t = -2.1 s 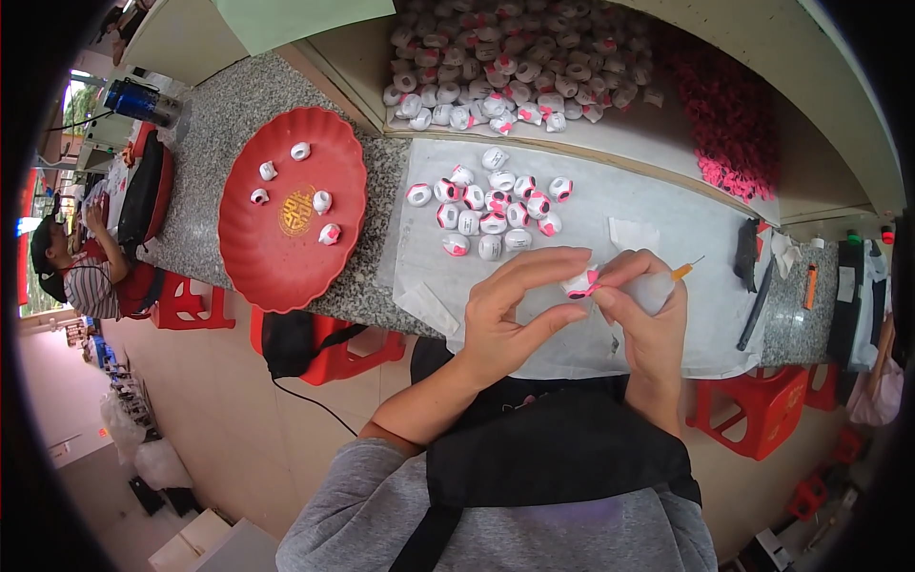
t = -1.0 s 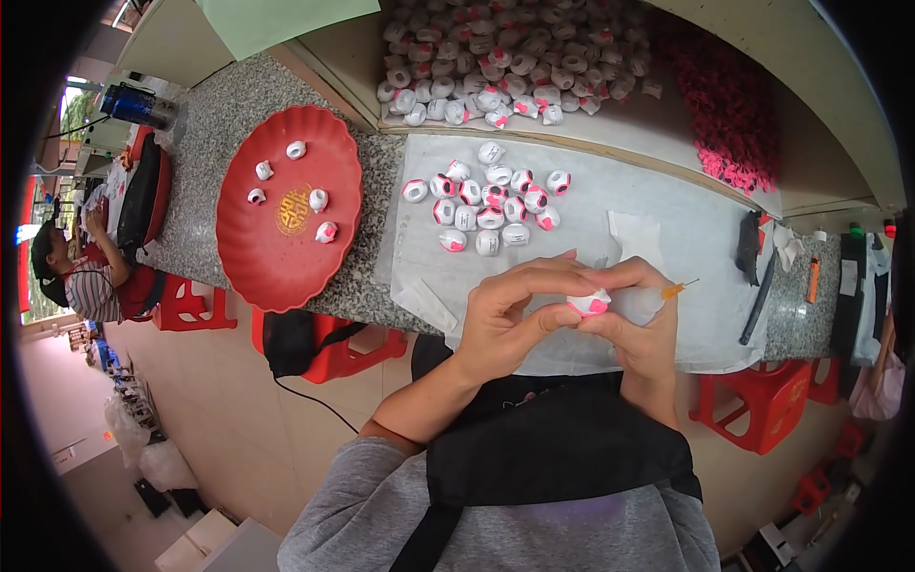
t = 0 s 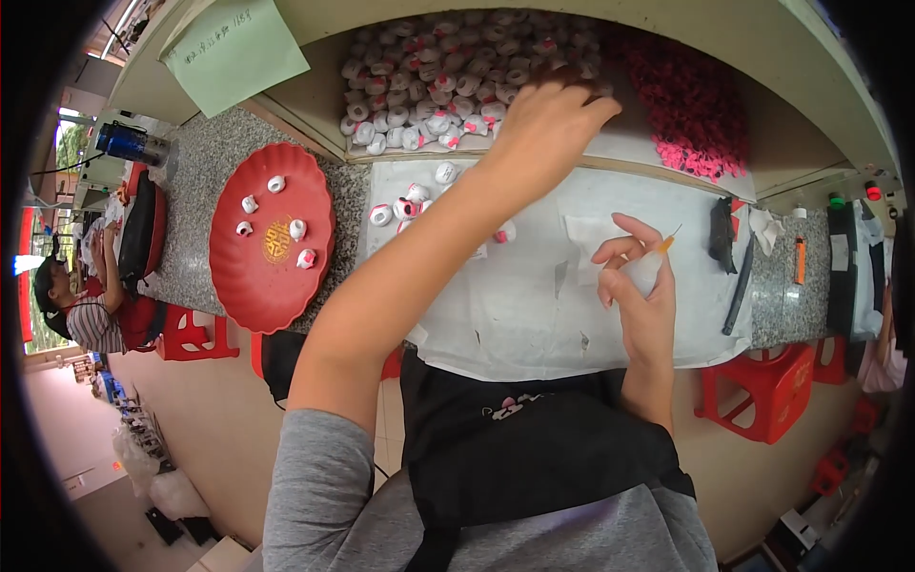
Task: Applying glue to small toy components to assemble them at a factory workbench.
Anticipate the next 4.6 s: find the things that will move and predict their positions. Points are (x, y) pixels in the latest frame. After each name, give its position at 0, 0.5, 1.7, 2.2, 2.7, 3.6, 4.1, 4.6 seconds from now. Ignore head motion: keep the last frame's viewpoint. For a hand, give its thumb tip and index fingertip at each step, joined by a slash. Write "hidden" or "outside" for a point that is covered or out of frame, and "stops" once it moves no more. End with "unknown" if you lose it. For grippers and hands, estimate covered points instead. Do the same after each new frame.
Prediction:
glue bottle with orange needle tip: (642, 270) (651, 284) (622, 354) (604, 361) (607, 364) (602, 365) (624, 356) (655, 110)
white and pink toy head: hidden (558, 132) (515, 273) (518, 278) (518, 277) (527, 285) (522, 278) (480, 257)
left hand: (584, 134)/(604, 111) (563, 135)/(579, 124) (518, 299)/(511, 246) (521, 304)/(515, 250) (522, 305)/(513, 249) (534, 315)/(528, 264) (525, 305)/(519, 254) (491, 281)/(473, 229)
right hand: (601, 277)/(613, 226) (651, 296)/(653, 250) (572, 387)/(646, 335) (566, 393)/(626, 344) (577, 382)/(632, 348) (576, 389)/(630, 351) (593, 372)/(650, 342) (653, 124)/(658, 106)

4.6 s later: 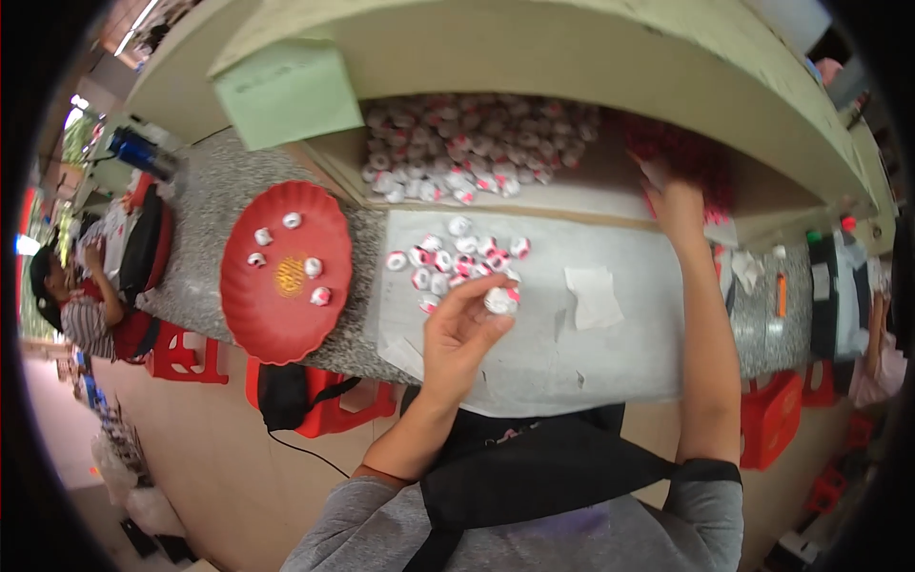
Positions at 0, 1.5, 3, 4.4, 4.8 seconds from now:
glue bottle with orange needle tip: (656, 172) (603, 336) (594, 343) (646, 332) (647, 331)
white and pink toy head: (502, 300) (542, 328) (556, 341) (563, 307) (563, 307)
left hand: (510, 321)/(498, 275) (540, 348)/(538, 313) (540, 356)/(547, 325) (581, 162)/(579, 149) (594, 170)/(594, 157)
right hand: (654, 185)/(659, 168) (558, 337)/(565, 328) (551, 357)/(554, 321) (616, 326)/(619, 299) (637, 331)/(651, 294)

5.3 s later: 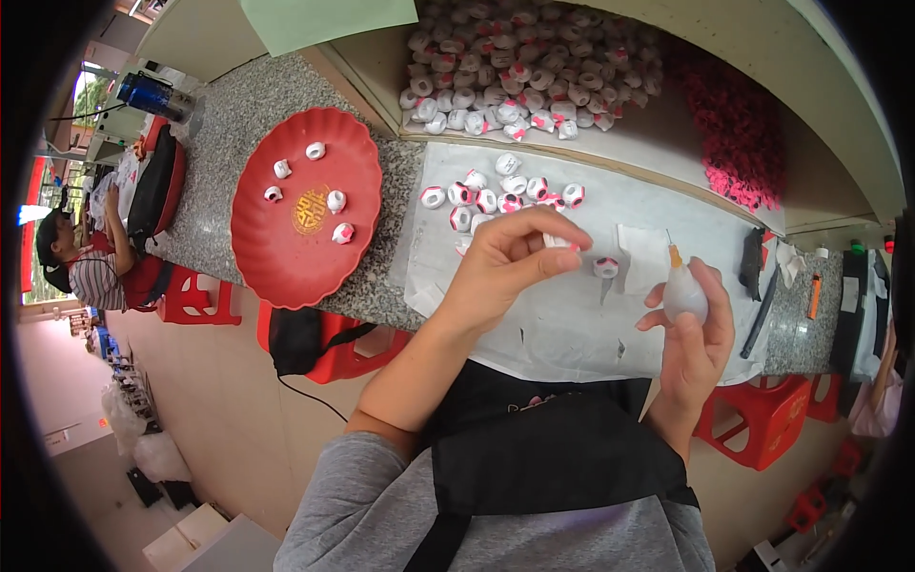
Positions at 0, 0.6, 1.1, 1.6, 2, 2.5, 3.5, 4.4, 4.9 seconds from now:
glue bottle with orange needle tip: (683, 293) (678, 364) (667, 369) (669, 375) (667, 376) (665, 376) (730, 145) (646, 278) (665, 311)
white and pink toy head: (560, 243) (575, 279) (579, 282) (579, 286) (584, 288) (585, 292) (547, 260) (578, 275) (574, 275)
small pink and black toy piece: hidden hidden hidden hidden hidden hidden hidden (606, 254) (602, 302)
left hand: (575, 262)/(574, 230) (574, 301)/(571, 248) (578, 307)/(575, 252) (579, 310)/(575, 256) (584, 315)/(580, 262) (589, 323)/(591, 271) (556, 288)/(545, 235) (584, 307)/(583, 258) (574, 301)/(574, 257)
right hand: (680, 311)/(690, 265) (645, 394)/(710, 350) (627, 404)/(689, 362) (644, 396)/(700, 370) (628, 403)/(692, 376) (628, 398)/(689, 375) (719, 151)/(730, 134) (610, 272)/(610, 239) (608, 312)/(623, 300)

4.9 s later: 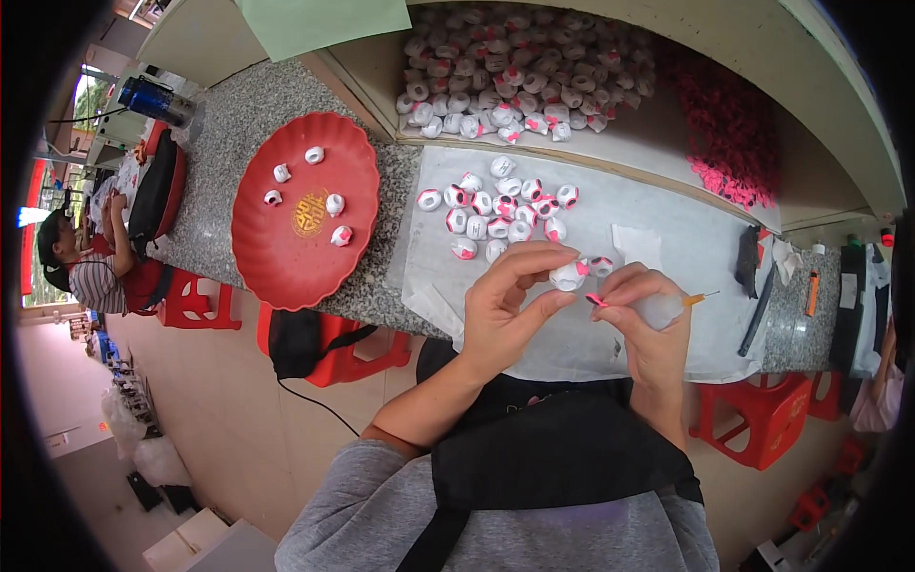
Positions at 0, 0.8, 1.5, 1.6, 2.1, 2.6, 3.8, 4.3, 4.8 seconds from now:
glue bottle with orange needle tip: (659, 309) (649, 307) (638, 313) (638, 312) (636, 310) (636, 310) (704, 296) (668, 291) (698, 345)
white and pink toy head: (569, 275) (578, 290) (591, 307) (590, 306) (589, 305) (591, 300) (567, 260) stops
white and pink toy head: hidden hidden hidden hidden hidden hidden hidden (573, 180) (572, 277)
left hand: (569, 300)/(567, 256) (575, 312)/(581, 274) (579, 321)/(590, 286) (579, 322)/(591, 288) (577, 321)/(587, 292) (575, 315)/(589, 279) (581, 130)/(578, 109) (579, 190)/(586, 168) (567, 301)/(564, 249)
right hand: (602, 311)/(617, 298) (595, 309)/(612, 291) (583, 326)/(593, 285) (584, 325)/(593, 285) (584, 324)/(593, 285) (588, 316)/(592, 280) (676, 287)/(684, 252) (668, 305)/(673, 263) (688, 377)/(721, 322)

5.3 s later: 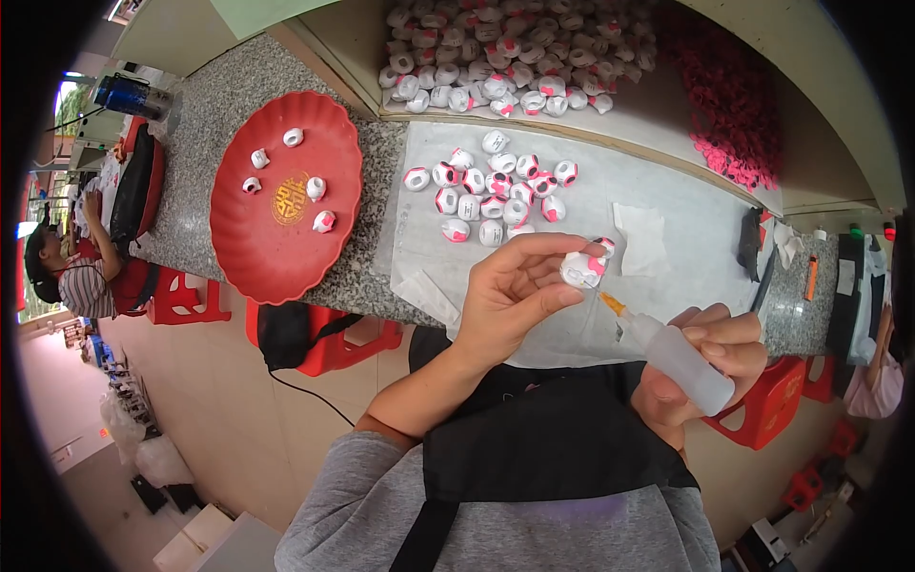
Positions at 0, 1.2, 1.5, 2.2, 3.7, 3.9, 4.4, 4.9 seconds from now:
glue bottle with orange needle tip: (683, 363) (680, 373) (676, 372) (730, 275) (648, 258) (676, 266) (672, 267) (677, 286)
white and pink toy head: (582, 269) (588, 278) (591, 284) (520, 234) (601, 268) (596, 257) (572, 235) (590, 252)
small pink and black toy piece: hidden hidden hidden hidden hidden hidden (622, 252) (632, 269)
left hand: (577, 296)/(577, 241) (585, 307)/(586, 253) (588, 313)/(592, 263) (534, 266)/(522, 212) (597, 294)/(602, 245) (593, 286)/(598, 232) (573, 264)/(573, 203) (589, 280)/(593, 223)
right hand: (624, 393)/(709, 350) (627, 395)/(705, 367) (623, 400)/(698, 363) (717, 271)/(745, 260) (609, 251)/(611, 224) (629, 254)/(639, 247) (638, 260)/(648, 253) (643, 274)/(652, 266)

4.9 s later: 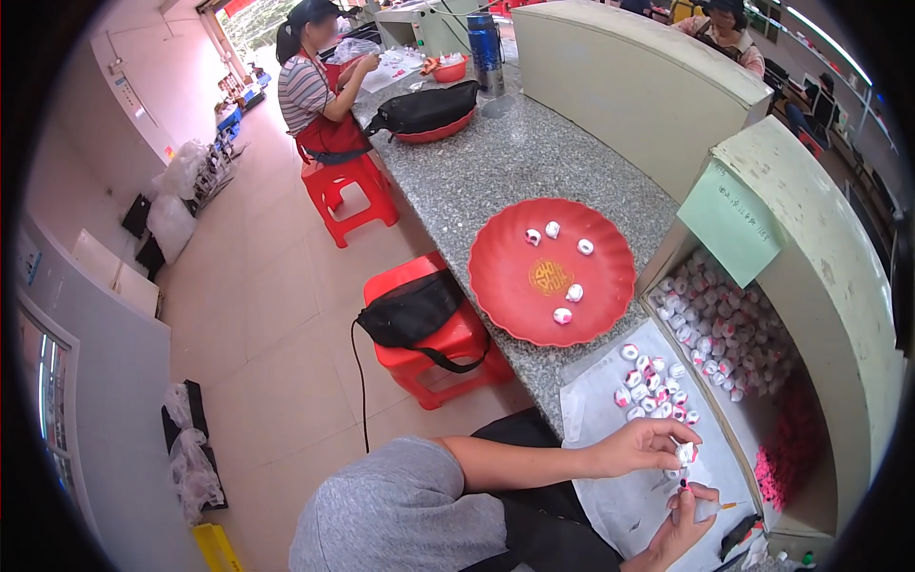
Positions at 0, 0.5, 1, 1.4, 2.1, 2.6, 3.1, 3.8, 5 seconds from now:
glue bottle with orange needle tip: (698, 509) (697, 493) (693, 491) (686, 489) (679, 490) (681, 492) (712, 499) (694, 481) (679, 479)
white and pink toy head: (686, 453) (676, 450) (668, 461) (673, 456) (664, 465) (665, 468) (663, 442) (659, 458) (662, 456)
small pink and black toy piece: (683, 485) (669, 468) (666, 467) hidden hidden hidden hidden hidden hidden
white tissue: (720, 461) (720, 461) (720, 461) (720, 461) (720, 461) (720, 461) (720, 461) (685, 457) (725, 471)
left hand: (676, 466)/(697, 441) (661, 460)/(683, 440) (654, 470)/(677, 452) (661, 463)/(677, 445) (652, 470)/(665, 456) (651, 474)/(669, 460) (652, 448)/(667, 431) (648, 461)/(664, 442) (648, 462)/(666, 444)
right hand: (687, 490)/(694, 491) (672, 477)/(682, 476) (671, 475)/(679, 475) (666, 475)/(689, 460) (655, 474)/(669, 462) (658, 478)/(672, 463) (702, 486)/(712, 483) (676, 464)/(680, 466) (659, 468)/(671, 451)

